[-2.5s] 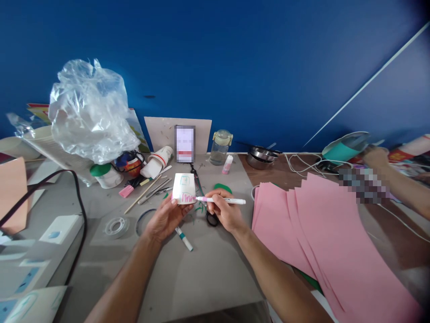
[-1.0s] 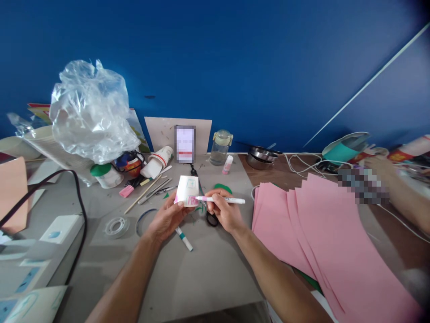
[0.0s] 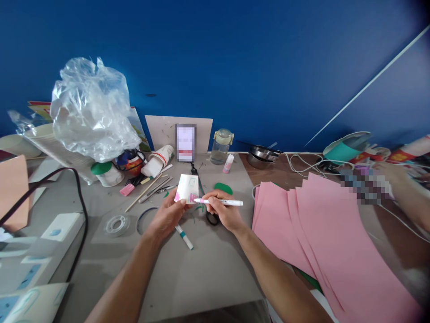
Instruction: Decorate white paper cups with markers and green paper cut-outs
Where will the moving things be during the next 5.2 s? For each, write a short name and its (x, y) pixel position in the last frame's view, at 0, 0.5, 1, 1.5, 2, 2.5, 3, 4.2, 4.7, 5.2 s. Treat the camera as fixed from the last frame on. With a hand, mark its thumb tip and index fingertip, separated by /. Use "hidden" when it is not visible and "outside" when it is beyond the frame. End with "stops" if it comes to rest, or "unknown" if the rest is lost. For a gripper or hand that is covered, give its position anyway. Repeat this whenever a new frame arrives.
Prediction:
white paper cup with pink drawings: (187, 188) (186, 189) (186, 189) (185, 188) (189, 190) (199, 194) (188, 189) stops
white marker with pink tip: (218, 202) (218, 202) (218, 201) (218, 201) (228, 190) (221, 195) (225, 194) (222, 201) (214, 207) (217, 201)
left hand: (187, 198)/(189, 188) (185, 198)/(188, 189) (183, 198)/(186, 190) (182, 198)/(185, 190) (181, 199)/(190, 192) (191, 202)/(196, 194) (193, 202)/(194, 191) (188, 199)/(189, 185) (189, 199)/(188, 185) (185, 198)/(188, 193)
right hand: (208, 197)/(202, 200) (208, 196)/(202, 200) (209, 196)/(204, 199) (209, 196)/(203, 200) (225, 182)/(216, 179) (208, 190)/(210, 186) (214, 188)/(214, 181) (220, 193)/(207, 193) (206, 202)/(197, 203) (210, 198)/(201, 200)

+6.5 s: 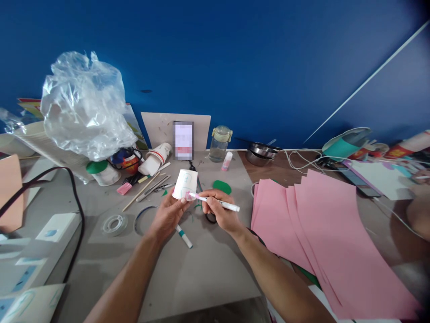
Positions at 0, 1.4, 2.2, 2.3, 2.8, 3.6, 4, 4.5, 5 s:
white marker with pink tip: (214, 202) (213, 202) (215, 203) (215, 200) (216, 199) (217, 199) (217, 199) (224, 190) (220, 196)
left hand: (188, 197)/(186, 183) (192, 199)/(183, 183) (187, 196)/(182, 184) (186, 196)/(182, 185) (184, 196)/(184, 189) (177, 192)/(183, 191) stops
right hand: (208, 197)/(198, 198) (204, 199)/(196, 199) (206, 199)/(197, 199) (206, 198)/(198, 198) (208, 197)/(199, 197) (210, 195)/(204, 194) (211, 195)/(205, 194) (217, 186)/(214, 177) (209, 192)/(205, 186)

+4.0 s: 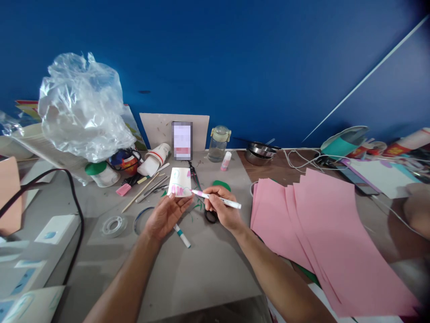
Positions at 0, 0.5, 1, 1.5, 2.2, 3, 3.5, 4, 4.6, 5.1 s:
white marker with pink tip: (216, 199) (223, 190) (219, 196) (217, 197) (222, 193) (223, 189) (212, 200) stops
right hand: (209, 195)/(204, 194) (216, 186)/(212, 177) (208, 192)/(204, 186) (206, 194)/(203, 188) (210, 189)/(210, 182) (220, 184)/(212, 177) (209, 195)/(202, 194) (205, 196)/(198, 197) stops

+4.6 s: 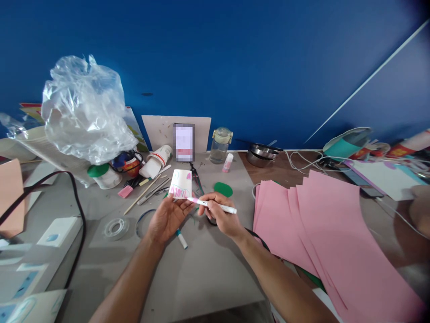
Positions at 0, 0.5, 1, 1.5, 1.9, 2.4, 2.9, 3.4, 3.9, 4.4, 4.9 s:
white paper cup with pink drawings: (181, 184) (181, 183) (181, 184) (195, 192) (201, 197) (187, 189) (184, 188) stops
white marker with pink tip: (212, 205) (214, 204) (223, 190) (221, 189) (221, 188) (228, 187) (216, 205) (216, 211) stops
left hand: (175, 192)/(183, 194) (175, 191)/(184, 191) (173, 191)/(188, 189) (183, 196)/(202, 201) (186, 202)/(200, 192) (188, 202)/(192, 193) (185, 200)/(188, 192) (185, 200)/(187, 189) stops
right hand: (208, 199)/(201, 200) (210, 198)/(203, 200) (222, 187)/(214, 179) (213, 187)/(212, 179) (209, 186)/(210, 181) (231, 188)/(218, 176) (208, 203)/(202, 198) (206, 207)/(199, 206) (207, 207)/(201, 204) (206, 208)/(199, 206) (205, 208)/(198, 206)

